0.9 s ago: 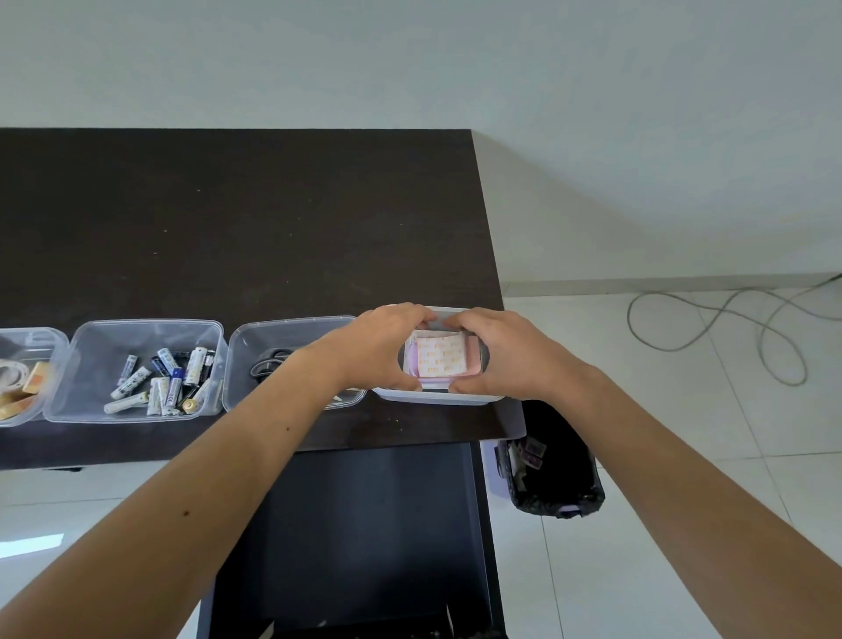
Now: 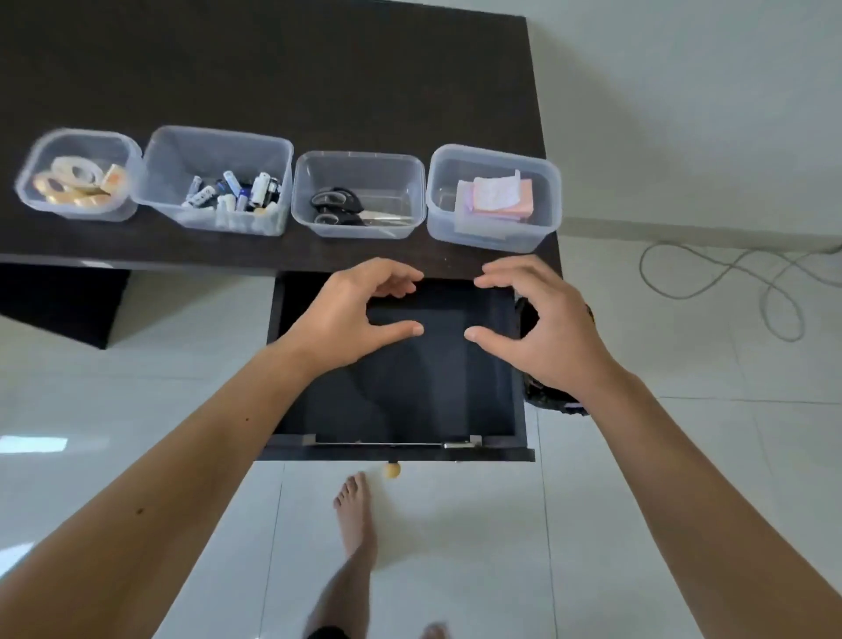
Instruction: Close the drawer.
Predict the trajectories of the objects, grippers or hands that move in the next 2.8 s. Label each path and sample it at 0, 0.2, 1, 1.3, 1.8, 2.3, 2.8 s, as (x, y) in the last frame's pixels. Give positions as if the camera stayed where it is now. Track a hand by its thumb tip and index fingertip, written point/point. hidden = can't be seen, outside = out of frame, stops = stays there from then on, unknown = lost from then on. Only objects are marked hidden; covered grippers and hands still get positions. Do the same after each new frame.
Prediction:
dark drawer with wooden knob: (399, 373) (399, 373) (391, 373) (390, 335) (394, 310) stops
left hand: (420, 334)/(416, 279) (405, 425)/(399, 376) (376, 427)/(380, 410) (367, 363)/(353, 332) (358, 302)/(328, 260) (360, 280)/(327, 264) (349, 301)/(332, 262)
right hand: (471, 333)/(480, 287) (453, 428)/(459, 385) (453, 430)/(456, 413) (449, 361)/(453, 346) (447, 300)/(473, 270) (447, 282)/(472, 272) (456, 294)/(467, 272)

